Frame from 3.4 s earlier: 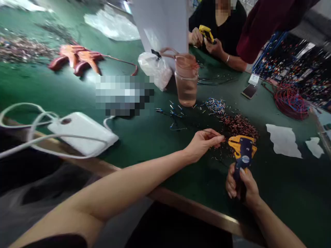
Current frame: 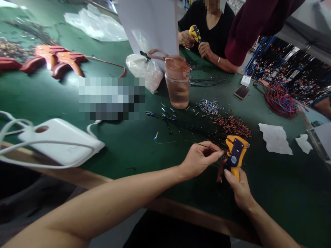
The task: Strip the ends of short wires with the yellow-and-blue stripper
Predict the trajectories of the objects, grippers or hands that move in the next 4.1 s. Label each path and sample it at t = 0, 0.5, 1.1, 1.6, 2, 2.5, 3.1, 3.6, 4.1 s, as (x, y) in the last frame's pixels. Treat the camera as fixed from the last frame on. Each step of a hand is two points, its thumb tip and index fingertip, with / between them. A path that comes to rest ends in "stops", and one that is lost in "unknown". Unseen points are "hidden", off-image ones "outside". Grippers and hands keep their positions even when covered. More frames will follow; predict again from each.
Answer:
yellow-and-blue wire stripper: (235, 161) (239, 158) (236, 164) (240, 164) (239, 160) stops
thin black wire with blue tip: (190, 142) (188, 133) (193, 132) (194, 134) (181, 133) (183, 140) (189, 148) (186, 145) (183, 143)
left hand: (224, 153)/(222, 155) (220, 141)/(215, 141) (220, 140)/(215, 141) (221, 141)/(218, 143) (216, 136)/(213, 138) (220, 144)/(217, 147) (224, 153)/(222, 155) (223, 149)/(220, 151) (220, 145)/(218, 147)
right hand: (224, 170)/(221, 169) (236, 170)/(224, 165) (236, 180)/(221, 174) (235, 175)/(228, 178) (231, 173)/(225, 162) (229, 170)/(225, 160) (228, 167)/(223, 168) (231, 166)/(225, 164) (228, 170)/(223, 162)

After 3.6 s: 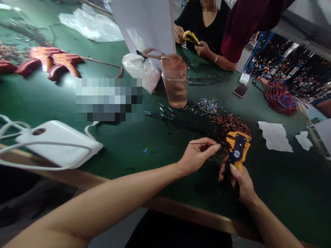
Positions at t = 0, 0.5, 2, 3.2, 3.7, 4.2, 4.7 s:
yellow-and-blue wire stripper: (237, 156) (236, 157) (235, 161) (237, 158) (237, 159) (233, 161) (238, 164)
thin black wire with blue tip: (184, 144) (182, 142) (185, 134) (180, 135) (184, 140) (187, 143) (187, 142)
left hand: (221, 147)/(219, 150) (219, 144)/(217, 146) (218, 138)/(216, 139) (216, 137)/(213, 139) (222, 147)/(218, 152) (225, 150)/(220, 155) (225, 152)/(221, 156)
right hand: (230, 165)/(224, 163) (227, 169)/(222, 160) (239, 178)/(220, 170) (228, 169)/(223, 160) (225, 170)/(223, 161) (222, 172)/(219, 168) (225, 169)/(225, 174)

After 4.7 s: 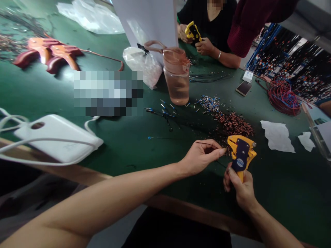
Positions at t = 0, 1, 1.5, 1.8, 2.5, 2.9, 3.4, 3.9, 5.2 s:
yellow-and-blue wire stripper: (240, 163) (236, 163) (241, 161) (244, 157) (238, 159) (235, 160) (236, 161) (243, 158) (237, 165)
thin black wire with blue tip: (189, 141) (188, 134) (188, 131) (182, 128) (184, 134) (187, 137) (191, 142) (188, 137) (187, 131)
left hand: (227, 152)/(223, 155) (223, 140)/(219, 142) (222, 138)/(218, 140) (217, 131)/(213, 135) (222, 139)/(217, 143) (224, 143)/(219, 148) (227, 151)/(222, 156) (224, 144)/(220, 149) (223, 140)/(218, 143)
right hand: (227, 169)/(226, 173) (237, 178)/(220, 174) (235, 172)/(229, 178) (240, 170)/(228, 161) (226, 170)/(225, 160) (225, 172)/(221, 162) (224, 169)/(221, 169) (234, 166)/(228, 164) (233, 179)/(224, 179)

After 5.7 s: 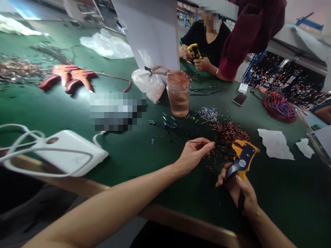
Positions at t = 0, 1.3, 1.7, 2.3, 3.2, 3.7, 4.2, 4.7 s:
yellow-and-blue wire stripper: (242, 165) (237, 168) (235, 166) (232, 170) (236, 173) (235, 165) (234, 167) (232, 167)
thin black wire with blue tip: (184, 140) (192, 149) (185, 139) (189, 141) (191, 137) (189, 137) (193, 140) (196, 144)
left hand: (216, 145)/(214, 148) (224, 161)/(220, 166) (217, 144)/(213, 147) (219, 149)/(216, 153) (217, 144)/(215, 151) (215, 142)/(212, 149) (218, 149)/(214, 157) (222, 154)/(218, 163)
right hand: (237, 177)/(227, 168) (226, 175)/(225, 178) (234, 181)/(221, 173) (234, 187)/(217, 181) (231, 185)/(226, 189) (229, 178)/(222, 168) (224, 179)/(220, 169) (222, 180)/(218, 172)

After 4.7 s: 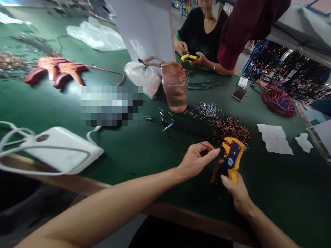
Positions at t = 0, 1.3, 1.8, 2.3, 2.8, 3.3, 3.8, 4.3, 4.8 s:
yellow-and-blue wire stripper: (231, 163) (233, 162) (233, 166) (235, 169) (236, 162) (232, 163) (236, 166) (234, 163) (231, 167)
thin black wire with blue tip: (194, 140) (189, 133) (191, 134) (192, 135) (189, 134) (196, 140) (198, 142) (189, 134) (192, 135)
left hand: (221, 150)/(217, 158) (216, 139)/(213, 144) (218, 142)/(215, 146) (218, 141)/(214, 146) (215, 142)/(212, 149) (221, 152)/(218, 159) (222, 155)/(219, 162) (216, 140)/(213, 145) (219, 143)/(214, 148)
right hand: (221, 175)/(217, 168) (236, 175)/(218, 173) (233, 177)/(221, 181) (229, 180)/(223, 182) (227, 175)/(222, 164) (222, 175)/(217, 169) (223, 173)/(222, 176) (233, 178)/(220, 169) (233, 183)/(217, 178)

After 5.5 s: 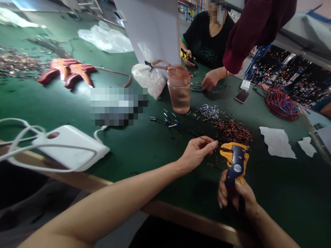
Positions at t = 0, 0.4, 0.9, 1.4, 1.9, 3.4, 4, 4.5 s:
yellow-and-blue wire stripper: (236, 169) (238, 163) (235, 164) (238, 166) (246, 159) (244, 160) (237, 166) (235, 167)
thin black wire with blue tip: (195, 134) (194, 135) (200, 141) (203, 144) (205, 146) (193, 133) (190, 130) (193, 131)
left hand: (220, 142)/(216, 146) (218, 142)/(214, 149) (224, 152)/(221, 159) (226, 156)/(222, 161) (229, 160)/(225, 164) (218, 138)/(216, 142) (212, 132)/(212, 137) (213, 132)/(211, 139)
right hand: (235, 182)/(224, 180) (231, 175)/(225, 165) (226, 176)/(219, 169) (227, 171)/(225, 176) (246, 168)/(234, 162) (238, 172)/(230, 159) (235, 182)/(221, 164) (236, 182)/(219, 167)

